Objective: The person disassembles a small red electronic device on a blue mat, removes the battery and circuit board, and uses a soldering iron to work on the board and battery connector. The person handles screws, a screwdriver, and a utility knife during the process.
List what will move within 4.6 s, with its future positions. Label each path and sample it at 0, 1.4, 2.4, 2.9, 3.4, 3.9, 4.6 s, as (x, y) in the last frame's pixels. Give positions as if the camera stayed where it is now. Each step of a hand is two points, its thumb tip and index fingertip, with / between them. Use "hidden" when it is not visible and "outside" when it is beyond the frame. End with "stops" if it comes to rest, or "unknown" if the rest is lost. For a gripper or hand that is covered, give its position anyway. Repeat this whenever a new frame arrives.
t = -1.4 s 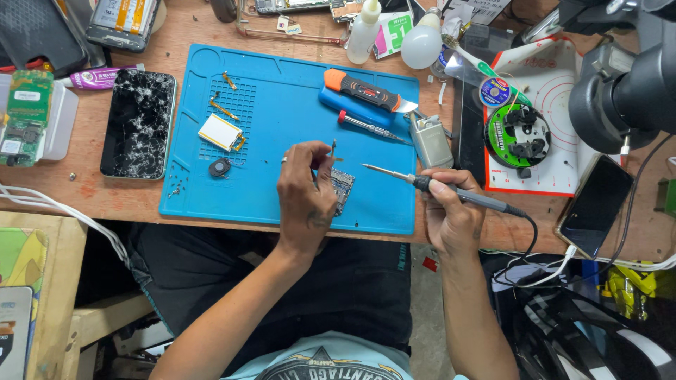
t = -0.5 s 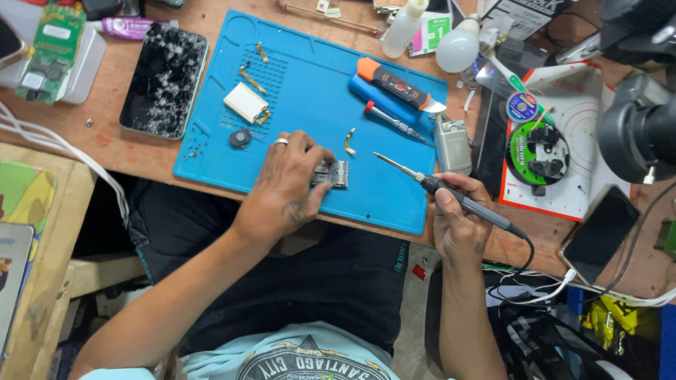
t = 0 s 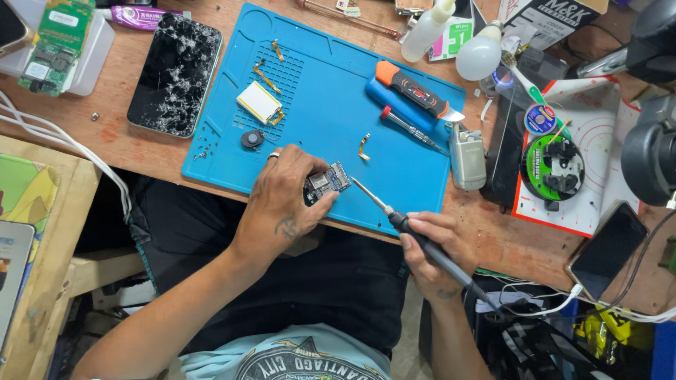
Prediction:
soldering iron: (411, 231) (403, 242) stops
right hand: (406, 234)/(415, 222) (394, 244)/(402, 238) stops

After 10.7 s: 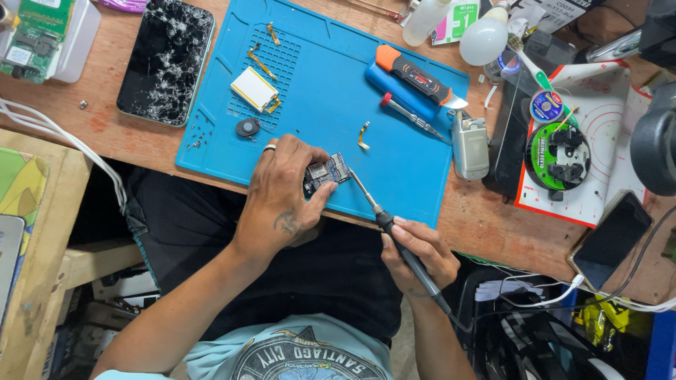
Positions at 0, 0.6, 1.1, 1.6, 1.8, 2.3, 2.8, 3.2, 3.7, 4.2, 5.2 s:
soldering iron: (397, 235) (397, 236) (396, 235) (395, 235) (394, 234) (407, 234) (428, 218) (430, 203) (426, 206) (426, 208) (433, 208)
left hand: (334, 187)/(323, 159) (334, 187)/(324, 159) (333, 187)/(323, 159) (333, 188)/(323, 160) (333, 187)/(322, 159) (333, 187)/(326, 160) (322, 193)/(328, 163) (321, 191)/(330, 163) (318, 188)/(330, 164) (318, 187)/(330, 163) (330, 189)/(329, 150)
right hand: (385, 234)/(395, 230) (384, 233)/(395, 230) (383, 234)/(395, 230) (383, 233)/(394, 230) (382, 233)/(394, 228) (396, 233)/(408, 227) (428, 222)/(438, 206) (434, 211)/(443, 200) (430, 214)/(439, 204) (430, 217)/(439, 205) (444, 218)/(449, 205)

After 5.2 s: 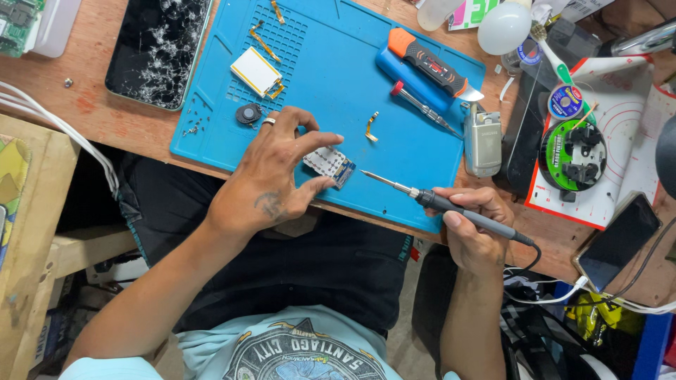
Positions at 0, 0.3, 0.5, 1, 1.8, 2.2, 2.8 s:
soldering iron: (439, 204) (434, 206) (432, 204) (431, 211) (409, 229) stops
left hand: (334, 182)/(335, 140) (332, 186)/(332, 150) (334, 185)/(331, 149) (342, 176)/(317, 153) (343, 177)/(313, 158) stops
right hand: (450, 214)/(457, 201) (442, 216)/(448, 204) (439, 215)/(446, 204) (431, 224)/(445, 213) (403, 238)/(420, 231) (401, 239)/(417, 231) (400, 238)/(414, 230)

